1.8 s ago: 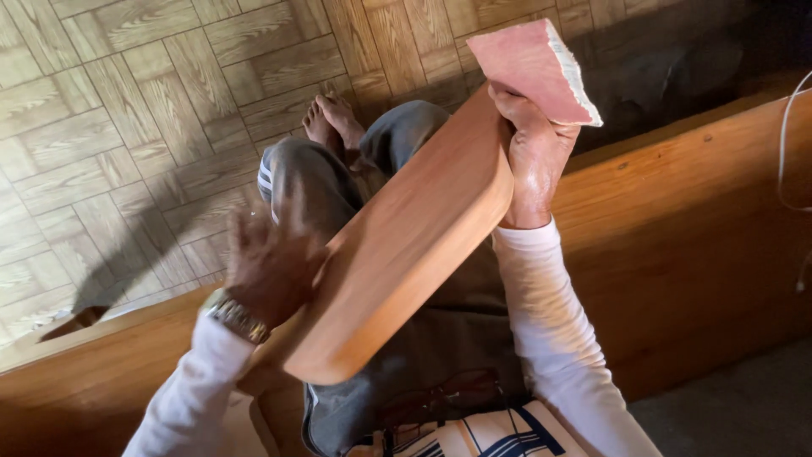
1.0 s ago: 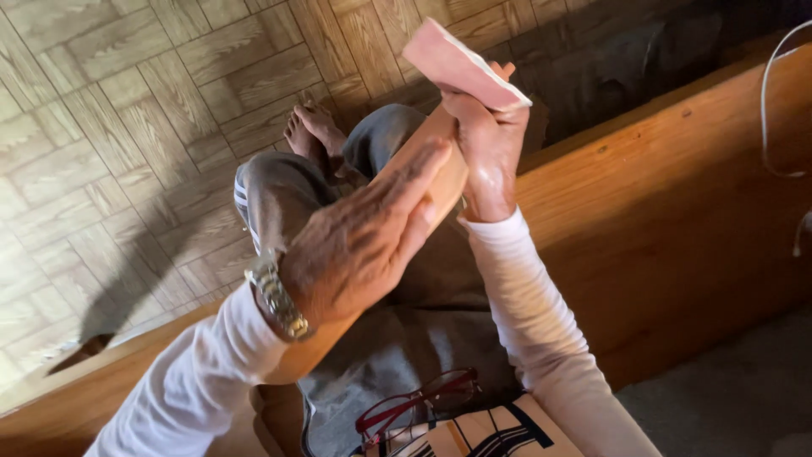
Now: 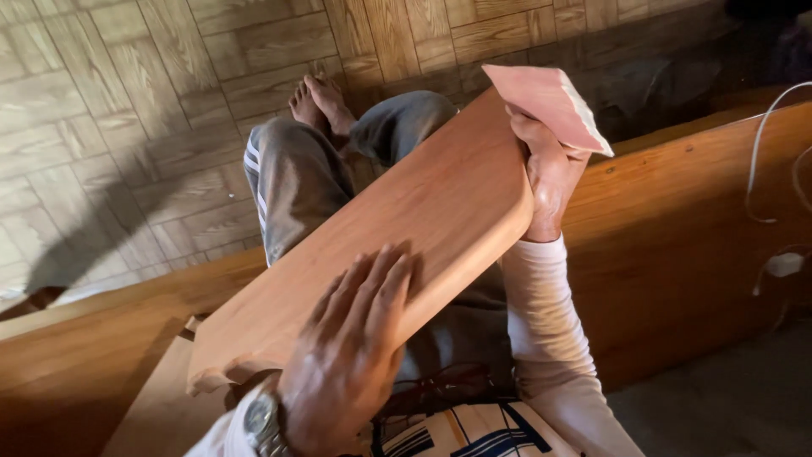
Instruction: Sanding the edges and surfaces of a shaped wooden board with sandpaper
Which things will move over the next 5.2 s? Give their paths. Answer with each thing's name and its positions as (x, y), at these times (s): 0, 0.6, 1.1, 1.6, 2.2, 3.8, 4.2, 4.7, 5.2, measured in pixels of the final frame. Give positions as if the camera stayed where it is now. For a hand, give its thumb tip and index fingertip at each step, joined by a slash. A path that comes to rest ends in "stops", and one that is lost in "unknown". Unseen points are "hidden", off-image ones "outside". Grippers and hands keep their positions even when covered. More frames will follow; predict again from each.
shaped reddish wooden board: (374, 235) (352, 261) (347, 265) (354, 265) (353, 259) (351, 262) (354, 264) (362, 259) (365, 266)
maroon sandpaper piece: (548, 104) (585, 194) (545, 249) (587, 237) (402, 381) (367, 425) (518, 269) (413, 378) (554, 260)
left hand: (399, 330)/(407, 259) (357, 331)/(352, 303) (347, 325)/(345, 300) (329, 323)/(333, 301) (292, 337)/(313, 295) (303, 343)/(318, 299) (303, 333)/(328, 302) (321, 332)/(328, 301) (321, 337)/(334, 307)
right hand: (517, 119)/(518, 101) (558, 185)/(560, 161) (527, 201)/(531, 200) (558, 243)/(604, 180) (407, 329)/(384, 347) (383, 355)/(380, 365) (474, 283)/(511, 229) (478, 323)/(469, 296) (558, 240)/(617, 206)

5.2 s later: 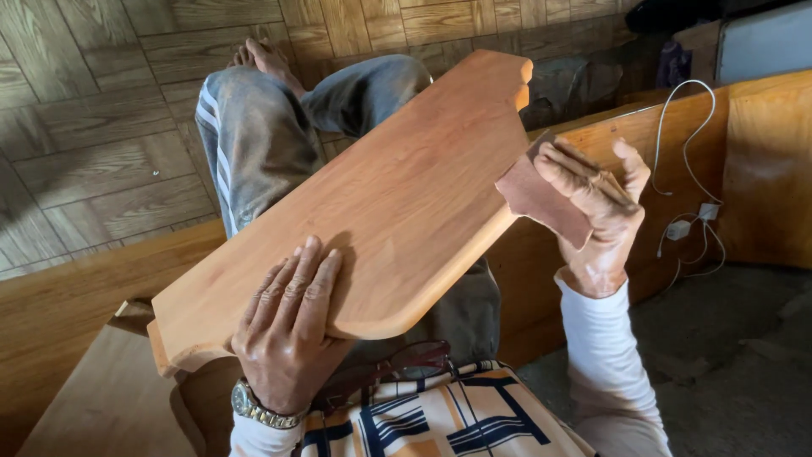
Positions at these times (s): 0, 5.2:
maroon sandpaper piece: (546, 201) (477, 258)
left hand: (322, 288)/(335, 254) (250, 296)/(290, 246)
right hand: (548, 182)/(603, 144) (576, 156)/(518, 193)

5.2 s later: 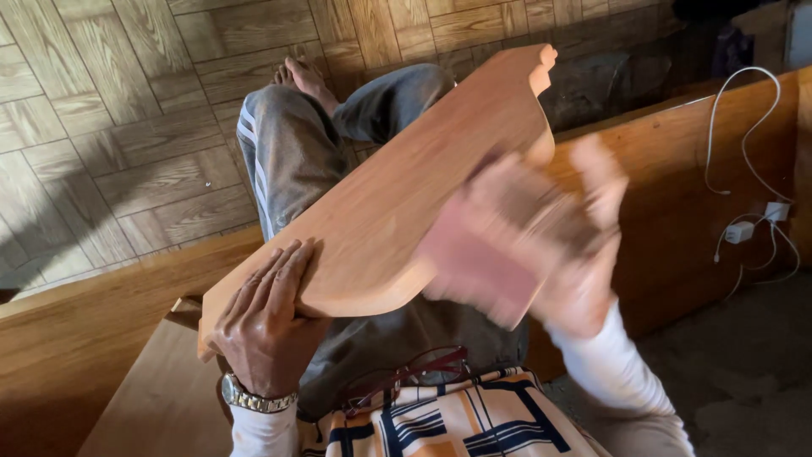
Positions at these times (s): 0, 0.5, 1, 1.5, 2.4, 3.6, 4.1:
shaped reddish wooden board: (393, 206) (393, 209) (403, 201) (402, 207) (407, 205) (396, 186) (390, 188)
maroon sandpaper piece: (482, 254) (530, 190) (420, 340) (509, 246) (446, 346) (589, 50) (593, 9)
left hand: (278, 292)/(313, 246) (308, 261)/(320, 247) (315, 264)/(323, 249) (309, 277)/(323, 253) (322, 274)/(330, 254) (358, 263)/(377, 231) (480, 223)/(514, 154)
right hand: (579, 150)/(521, 189) (544, 197)/(587, 133) (426, 304)/(413, 279) (477, 266)/(496, 215) (468, 309)/(445, 291) (555, 88)/(553, 66) (572, 49)/(567, 36)

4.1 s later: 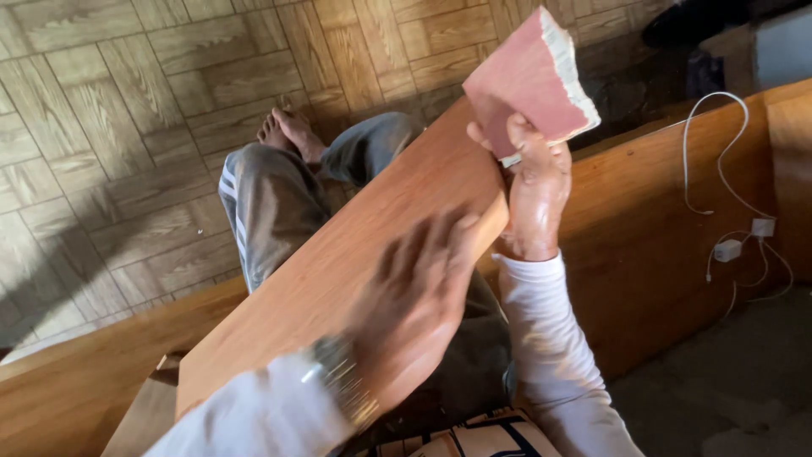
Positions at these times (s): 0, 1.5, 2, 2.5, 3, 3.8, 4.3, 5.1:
shaped reddish wooden board: (355, 254) (380, 232) (368, 239) stops
maroon sandpaper piece: (533, 83) (604, 166) (478, 269) (488, 268) (479, 308) (558, 200) (484, 285) (474, 300)
left hand: (444, 283)/(468, 220) (360, 329)/(366, 273) (348, 328)/(354, 275) (350, 327)/(358, 279) (344, 329)/(356, 279) (342, 328)/(356, 280) (357, 326)/(352, 281) (344, 325)/(351, 280)
right hand: (517, 118)/(514, 104) (563, 174)/(563, 144) (463, 308)/(460, 231) (489, 236)/(468, 221) (468, 274)/(459, 255) (506, 197)/(530, 160) (484, 304)/(456, 246) (450, 316)/(443, 259)

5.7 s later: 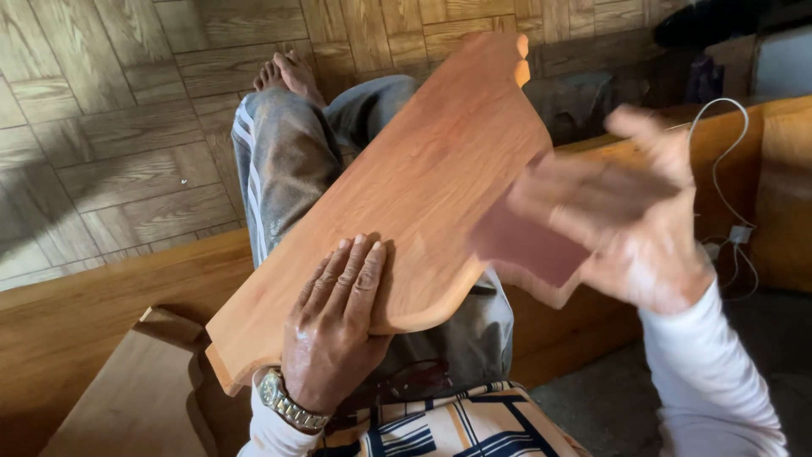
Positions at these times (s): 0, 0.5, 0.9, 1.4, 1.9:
maroon sandpaper piece: (533, 239) (485, 331) (484, 340) (514, 295) (554, 249)
right hand: (527, 237)/(535, 179) (471, 289)/(469, 258) (460, 334)/(481, 251) (496, 290)/(497, 237) (548, 230)/(582, 180)

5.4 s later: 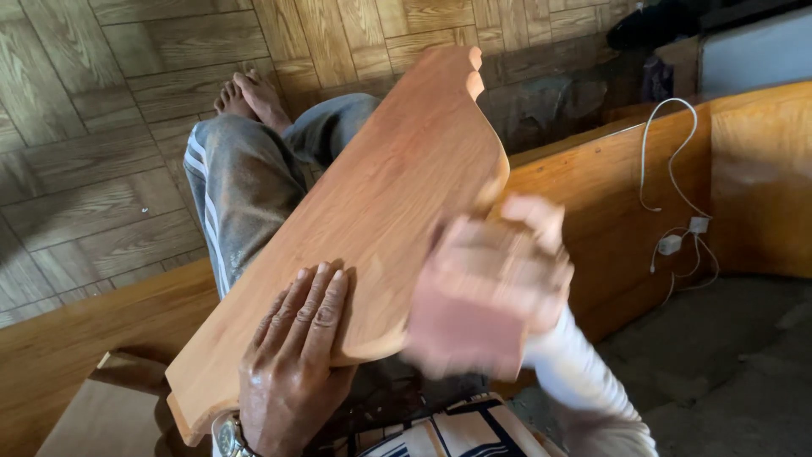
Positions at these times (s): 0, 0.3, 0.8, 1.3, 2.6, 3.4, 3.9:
shaped reddish wooden board: (362, 231) (361, 232) (359, 237) (360, 236) (344, 236) stops
maroon sandpaper piece: (467, 311) (437, 356) (483, 317) (525, 236) (510, 243) (494, 265) (475, 270)
left hand: (331, 324)/(343, 276) (331, 324)/(345, 275) (345, 330)/(344, 280) (355, 331)/(348, 282) (336, 323)/(351, 282) (323, 332)/(347, 285) (335, 319)/(349, 281)
right hand: (498, 265)/(488, 200) (500, 238)/(499, 257) (444, 282)/(455, 271) (508, 232)/(494, 213) (489, 245)/(483, 207) (514, 269)/(478, 230) (465, 281)/(453, 232)

